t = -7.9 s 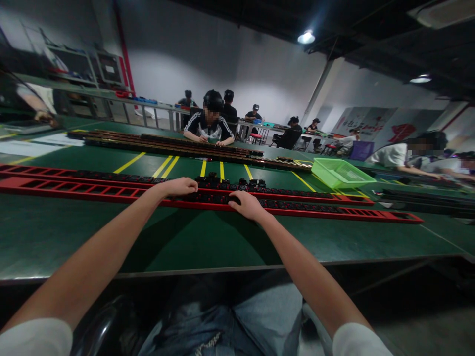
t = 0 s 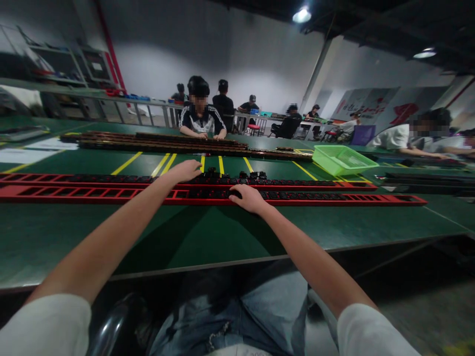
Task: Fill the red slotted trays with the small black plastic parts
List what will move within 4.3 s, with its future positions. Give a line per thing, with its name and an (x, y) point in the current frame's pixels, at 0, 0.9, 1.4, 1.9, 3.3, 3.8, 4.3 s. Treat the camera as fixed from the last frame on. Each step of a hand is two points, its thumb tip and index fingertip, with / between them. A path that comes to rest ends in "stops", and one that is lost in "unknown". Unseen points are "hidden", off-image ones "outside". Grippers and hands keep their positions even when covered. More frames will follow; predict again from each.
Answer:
small black plastic part: hidden (181, 181) (181, 190) (182, 190) (185, 190) stops

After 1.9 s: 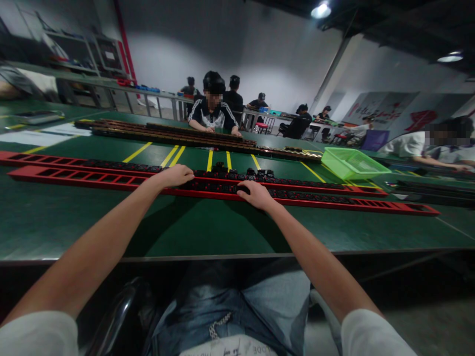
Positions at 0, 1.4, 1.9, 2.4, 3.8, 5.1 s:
small black plastic part: hidden hidden hidden (252, 172) hidden (208, 169)
left hand: (194, 177)/(188, 182) (199, 180)/(194, 181) (201, 179)/(197, 181) (202, 179)/(197, 182) (202, 178)/(198, 182) (212, 175)/(216, 168)

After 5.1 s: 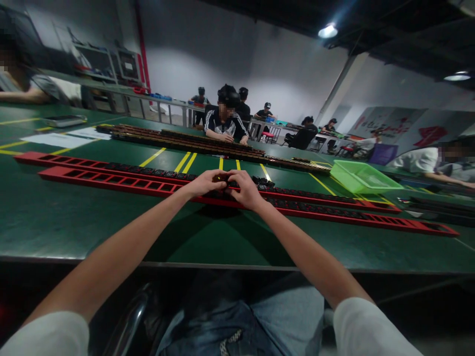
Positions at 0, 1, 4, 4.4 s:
small black plastic part: (223, 178) (196, 180) (196, 189) (190, 186)
left hand: (227, 184)/(229, 176) (194, 186)/(203, 178) (201, 188)/(199, 188) (192, 186)/(193, 186)
right hand: (228, 189)/(226, 183) (231, 193)/(228, 192) unknown

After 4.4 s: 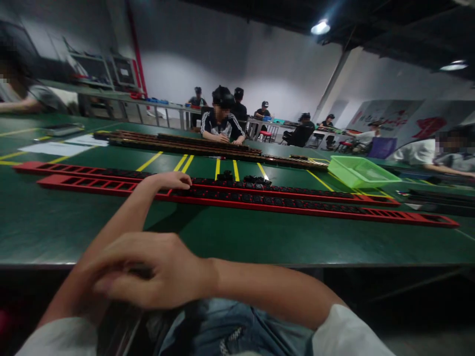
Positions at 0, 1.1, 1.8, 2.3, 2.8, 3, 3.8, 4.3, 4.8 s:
long red slotted tray: (231, 199) (231, 199) (231, 199) (231, 199) (231, 199) (230, 201) (241, 203) (247, 203) (247, 203)
small black plastic part: (227, 177) (226, 175) (213, 183) (191, 173) (177, 178) (175, 177) (194, 187) (199, 190) (198, 190)
left hand: (188, 189)/(190, 189) (194, 190)/(186, 192) (213, 191)/(217, 179) (192, 180)/(197, 169) (178, 186)/(182, 180) (178, 185)/(183, 175) (195, 196)/(201, 186) (200, 200)/(206, 190) (200, 201)/(206, 192)
right hand: (96, 284)/(86, 274) (224, 177)/(227, 178) (219, 192)/(213, 185) (218, 193)/(215, 190) (215, 197)/(216, 195) (213, 207)/(214, 192) (240, 212)/(239, 199) (236, 208)/(239, 200) (236, 208)/(239, 200)

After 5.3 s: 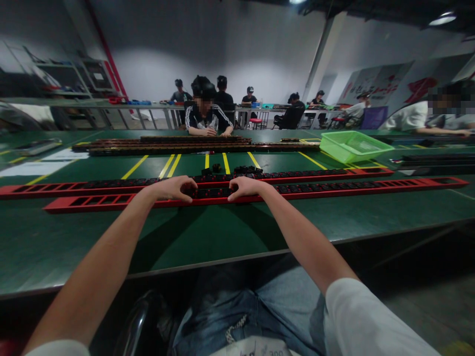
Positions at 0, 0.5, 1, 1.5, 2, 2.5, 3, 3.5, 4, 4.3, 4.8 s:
small black plastic part: (206, 172) (206, 172) (206, 172) (206, 172) (214, 170) (185, 175) (175, 184) (180, 190) (178, 191) stops
left hand: (192, 200)/(197, 189) (192, 195)/(194, 191) (194, 192)/(194, 192) (205, 183)/(208, 175) (214, 172)/(210, 173) (190, 179)/(189, 170) (184, 185)/(177, 186) (187, 183)/(179, 191) (184, 181)/(179, 190) (184, 182)/(178, 190) (183, 178)/(178, 185)

